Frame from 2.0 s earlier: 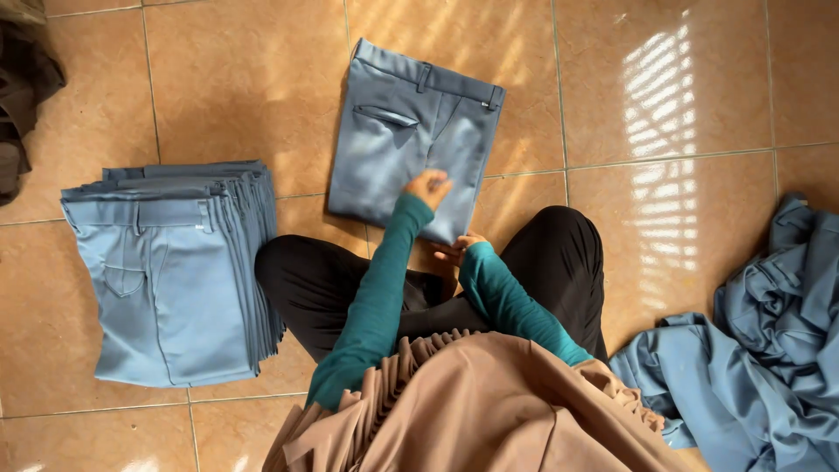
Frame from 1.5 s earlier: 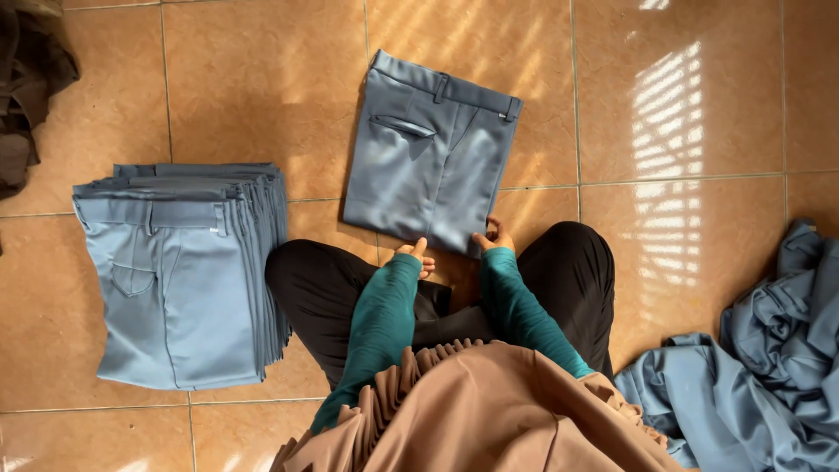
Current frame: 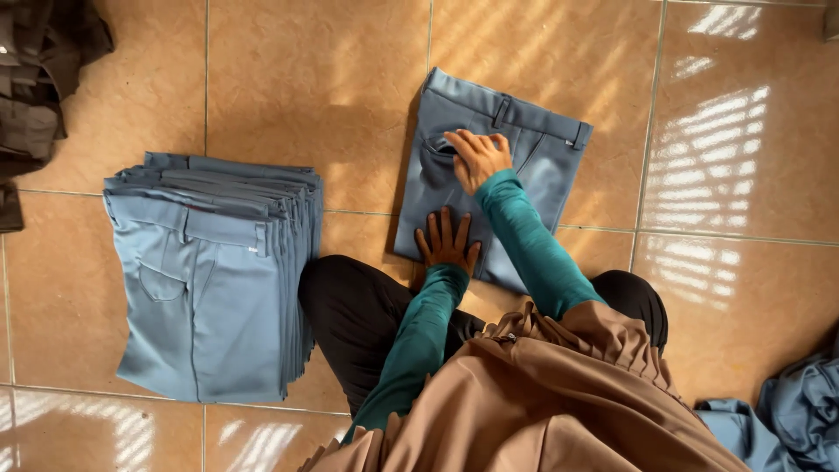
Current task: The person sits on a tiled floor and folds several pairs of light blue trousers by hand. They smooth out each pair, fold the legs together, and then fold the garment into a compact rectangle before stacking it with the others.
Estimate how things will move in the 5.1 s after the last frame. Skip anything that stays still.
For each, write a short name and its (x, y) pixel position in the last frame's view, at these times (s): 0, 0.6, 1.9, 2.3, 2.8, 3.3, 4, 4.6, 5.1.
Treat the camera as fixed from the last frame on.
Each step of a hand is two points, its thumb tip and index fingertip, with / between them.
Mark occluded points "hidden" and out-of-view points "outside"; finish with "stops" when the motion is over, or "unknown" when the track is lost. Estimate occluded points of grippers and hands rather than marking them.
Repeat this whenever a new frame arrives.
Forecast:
light blue trousers: (492, 177) (498, 181) (484, 215) (489, 237) (175, 279) (207, 307) stops
left hand: (481, 242)/(468, 214) (481, 245)/(469, 218) (480, 273)/(452, 267) (460, 307)/(436, 270) (169, 441)/(122, 397) (256, 376)/(223, 377) (222, 341)/(180, 330) (259, 294)/(223, 280) (370, 260)/(356, 233)
right hand: (455, 157)/(446, 133) (438, 160)/(435, 144) (518, 255)/(516, 253) (578, 191)/(586, 185) (316, 130)/(340, 84) (262, 253)/(293, 203) (240, 293)/(214, 263) (266, 285)/(235, 259) (374, 247)/(369, 219)

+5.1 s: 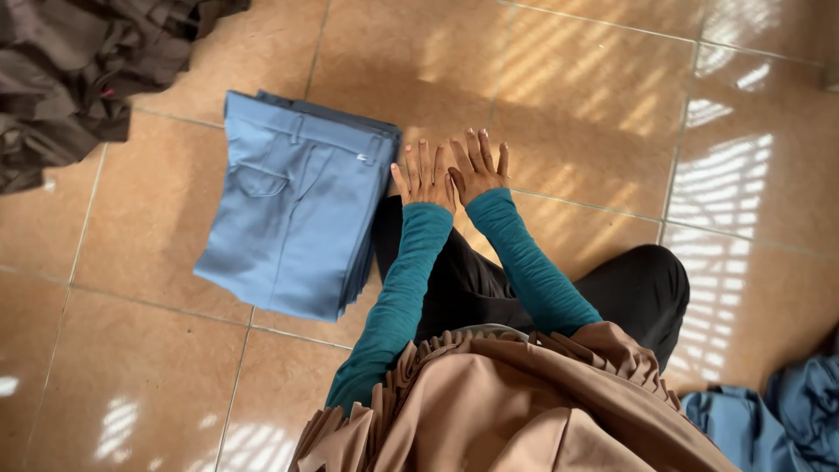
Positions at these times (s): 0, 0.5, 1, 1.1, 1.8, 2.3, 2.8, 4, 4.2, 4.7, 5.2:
light blue trousers: hidden hidden outside outside outside outside (819, 442) (794, 418) (781, 408) (816, 399) outside
left hand: (446, 175)/(441, 145) (482, 186)/(479, 158) (594, 211)/(600, 185) (629, 220)/(641, 194) (723, 362)/(744, 351) (743, 359)/(741, 346) (665, 301)/(675, 271) (675, 319)/(671, 304) (702, 321)/(681, 299) (688, 311)/(682, 307) (767, 271)/(764, 264)
right hand: (448, 168)/(451, 140) (483, 181)/(489, 154) (593, 211)/(612, 189) (628, 220)/(651, 200) (754, 363)/(786, 370) (827, 419)/outside (689, 337)/(696, 325) (723, 273)/(731, 272) (692, 265)/(700, 261) (741, 258)/(715, 251) unknown

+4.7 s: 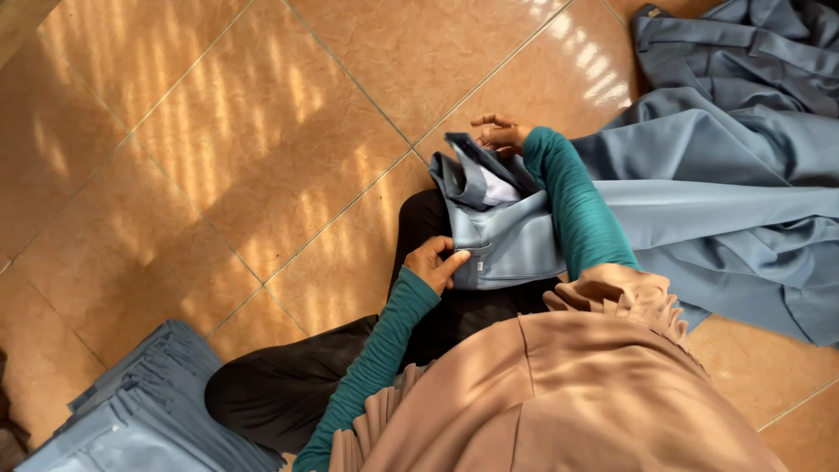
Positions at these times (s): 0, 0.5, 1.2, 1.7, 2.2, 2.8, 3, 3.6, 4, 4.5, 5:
light blue trousers: (629, 210) (653, 165) (625, 170) (542, 87) (445, 138) (321, 170) (296, 175) (243, 218) (240, 213) (252, 210) (238, 216)
left hand: (464, 254)/(461, 251) (442, 198)/(438, 189) (406, 151)/(420, 128) (288, 71)/(295, 37) (223, 237)/(226, 246) (282, 244)/(271, 211) (220, 246)/(215, 214) (250, 265)/(229, 248) (301, 235)/(288, 230) (274, 268)/(268, 272) (243, 272)/(238, 274)

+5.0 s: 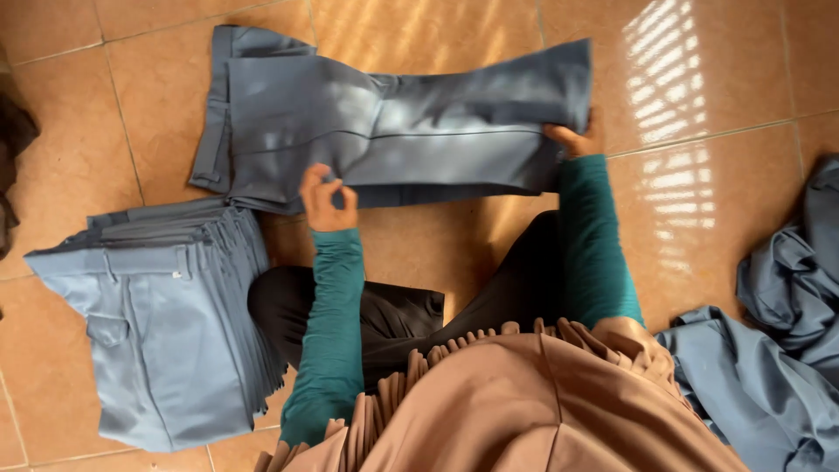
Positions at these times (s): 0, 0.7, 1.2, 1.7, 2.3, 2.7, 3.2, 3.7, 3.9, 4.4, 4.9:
light blue trousers: (374, 134) (393, 137) (418, 141) (370, 137) (364, 143) (442, 150) (421, 153) (417, 150) (409, 153) (391, 163) (367, 135)
left hand: (345, 187)/(343, 186) (403, 198)/(401, 183) (481, 218)/(488, 178) (392, 176)/(374, 166) (377, 192)/(359, 165) (446, 213)/(450, 189) (461, 251)/(444, 247) (369, 184)/(361, 187) (360, 209)/(334, 218) (345, 188)/(327, 194) (465, 117)/(442, 113)
right hand: (537, 137)/(569, 103) (582, 148)/(588, 153) (625, 85)/(621, 79) (471, 134)/(475, 115) (513, 177)/(524, 174) (536, 157)/(546, 142) (423, 179)/(423, 169) (447, 227)/(452, 198) (435, 237)/(442, 203) (440, 246)/(424, 216) (431, 255)/(426, 238)

